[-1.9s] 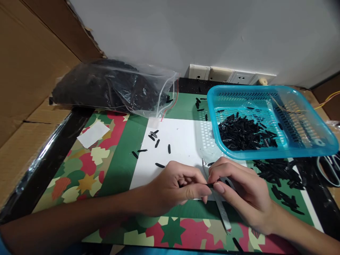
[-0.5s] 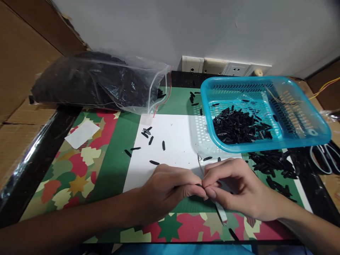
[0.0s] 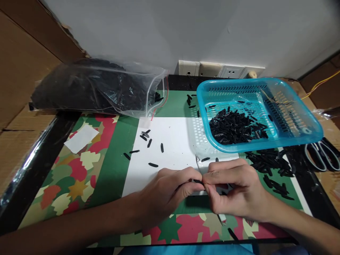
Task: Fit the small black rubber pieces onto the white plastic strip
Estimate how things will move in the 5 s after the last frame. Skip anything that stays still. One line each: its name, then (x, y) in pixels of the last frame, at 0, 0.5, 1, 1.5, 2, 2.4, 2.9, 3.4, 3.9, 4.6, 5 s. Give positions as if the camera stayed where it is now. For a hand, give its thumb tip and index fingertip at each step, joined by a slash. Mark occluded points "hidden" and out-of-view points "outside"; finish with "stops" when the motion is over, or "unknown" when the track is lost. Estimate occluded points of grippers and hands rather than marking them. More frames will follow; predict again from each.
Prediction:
small black rubber piece: (198, 181) (196, 181) (204, 201) (197, 186) (200, 191) (201, 190) (201, 189) (201, 190) (203, 195) (202, 197) (205, 194)
left hand: (197, 183)/(203, 189) (197, 186)/(203, 192) (201, 204)/(203, 205) (198, 190)/(195, 200) (204, 191)/(195, 206) (207, 193)/(191, 207) (202, 187)/(198, 200) (203, 190)/(193, 203) (203, 197)/(188, 205) (204, 204)/(189, 216) (207, 199)/(197, 208)
right hand: (207, 186)/(214, 201) (205, 185)/(203, 194) (209, 185)/(208, 194) (209, 193)/(206, 194) (209, 202)/(201, 204) (200, 197)/(203, 196) (197, 194)/(202, 192) (199, 197)/(204, 196) (199, 203)/(204, 199) (198, 198)/(203, 204) (200, 197)/(207, 203)

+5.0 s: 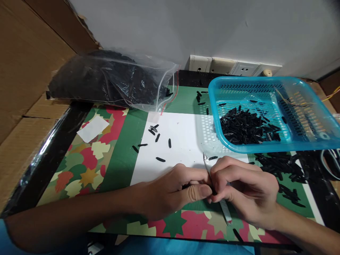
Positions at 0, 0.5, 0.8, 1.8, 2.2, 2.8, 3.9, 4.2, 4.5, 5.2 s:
small black rubber piece: (214, 191) (215, 180) (210, 176) (210, 182) (208, 182) (207, 181) (215, 203) (214, 194) (209, 183) (208, 174)
left hand: (215, 195)/(205, 204) (211, 182)/(208, 181) (207, 181)/(203, 182) (198, 184)/(196, 198) (196, 187)/(197, 200) (197, 184)/(199, 192) (200, 209)/(214, 203) (199, 198)/(210, 206) (204, 184)/(207, 191) (204, 179)/(212, 183)
right hand: (209, 192)/(216, 199) (214, 181)/(220, 187) (208, 180)/(215, 183) (210, 189)/(214, 187) (207, 189)/(212, 187) (210, 185)/(210, 186) (210, 201)/(221, 208) (209, 202)/(217, 200) (209, 195)/(217, 195) (213, 180)/(213, 181)

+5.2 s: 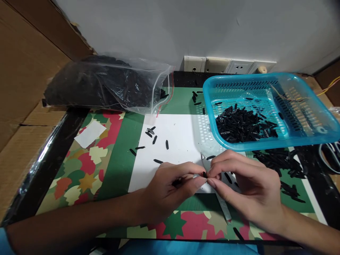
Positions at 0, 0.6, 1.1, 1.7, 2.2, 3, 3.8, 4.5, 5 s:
handful of black rubber pieces: (177, 182) hidden hidden hidden (171, 181) (171, 189) hidden hidden hidden
left hand: (201, 180)/(209, 183) (197, 177)/(197, 189) (199, 177)/(197, 192) (207, 183)/(203, 188) (176, 142)/(198, 155) (165, 150)/(197, 144) (187, 164)/(198, 148) (199, 163)/(191, 180) (198, 161)/(195, 175)
right hand: (210, 181)/(210, 181) (204, 181)/(207, 182) (206, 180)/(205, 185) (212, 185)/(214, 193) (222, 181)/(215, 182) (189, 204)/(178, 193) (190, 202)/(179, 190) (217, 180)/(202, 174) (213, 171)/(211, 164)

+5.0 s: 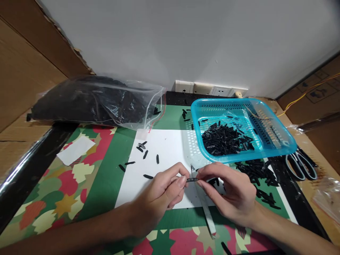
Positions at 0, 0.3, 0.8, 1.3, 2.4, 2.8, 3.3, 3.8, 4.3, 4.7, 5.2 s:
left hand: (188, 175)/(185, 190) (188, 175)/(184, 190) (186, 174)/(181, 195) (186, 176)/(185, 194) (191, 183)/(191, 199) (190, 182)/(189, 200) (188, 178)/(184, 196) (189, 180)/(187, 194) (189, 179)/(187, 193) (189, 179)/(184, 196) (188, 178)/(183, 199)
right hand: (202, 185)/(199, 177) (202, 185)/(198, 179) (200, 185)/(197, 184) (200, 185)/(197, 186) (199, 183)/(196, 189) (196, 187)/(196, 192) (204, 183)/(210, 197) (199, 188)/(196, 188) stops

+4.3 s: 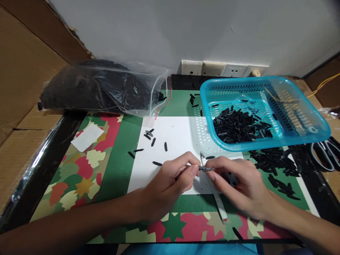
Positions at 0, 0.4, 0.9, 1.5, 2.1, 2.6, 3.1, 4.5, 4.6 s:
left hand: (198, 166)/(196, 180) (198, 166)/(193, 182) (197, 165)/(191, 185) (183, 142)/(192, 159) (161, 134)/(188, 144) (175, 139)/(193, 158) (173, 143)/(194, 156) (204, 181)/(202, 189) (204, 179)/(205, 186)
right hand: (210, 175)/(204, 176) (213, 174)/(205, 174) (215, 174)/(205, 175) (240, 149)/(245, 126) (180, 218)/(162, 197) (183, 216)/(169, 195) (188, 204)/(169, 196) unknown

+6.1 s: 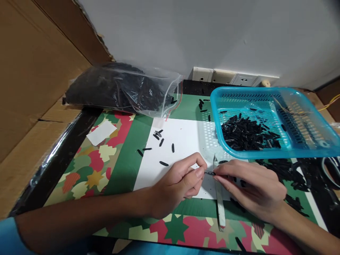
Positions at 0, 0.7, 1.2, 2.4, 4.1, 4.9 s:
left hand: (207, 168)/(203, 179) (207, 167)/(206, 179) (207, 167)/(205, 178) (204, 162)/(202, 182) (191, 155)/(208, 167) (208, 168)/(207, 186)
right hand: (219, 176)/(216, 178) (220, 176)/(217, 177) (220, 175)/(217, 176) (219, 174)/(215, 174) (222, 204)/(213, 195) (235, 213)/(207, 202)

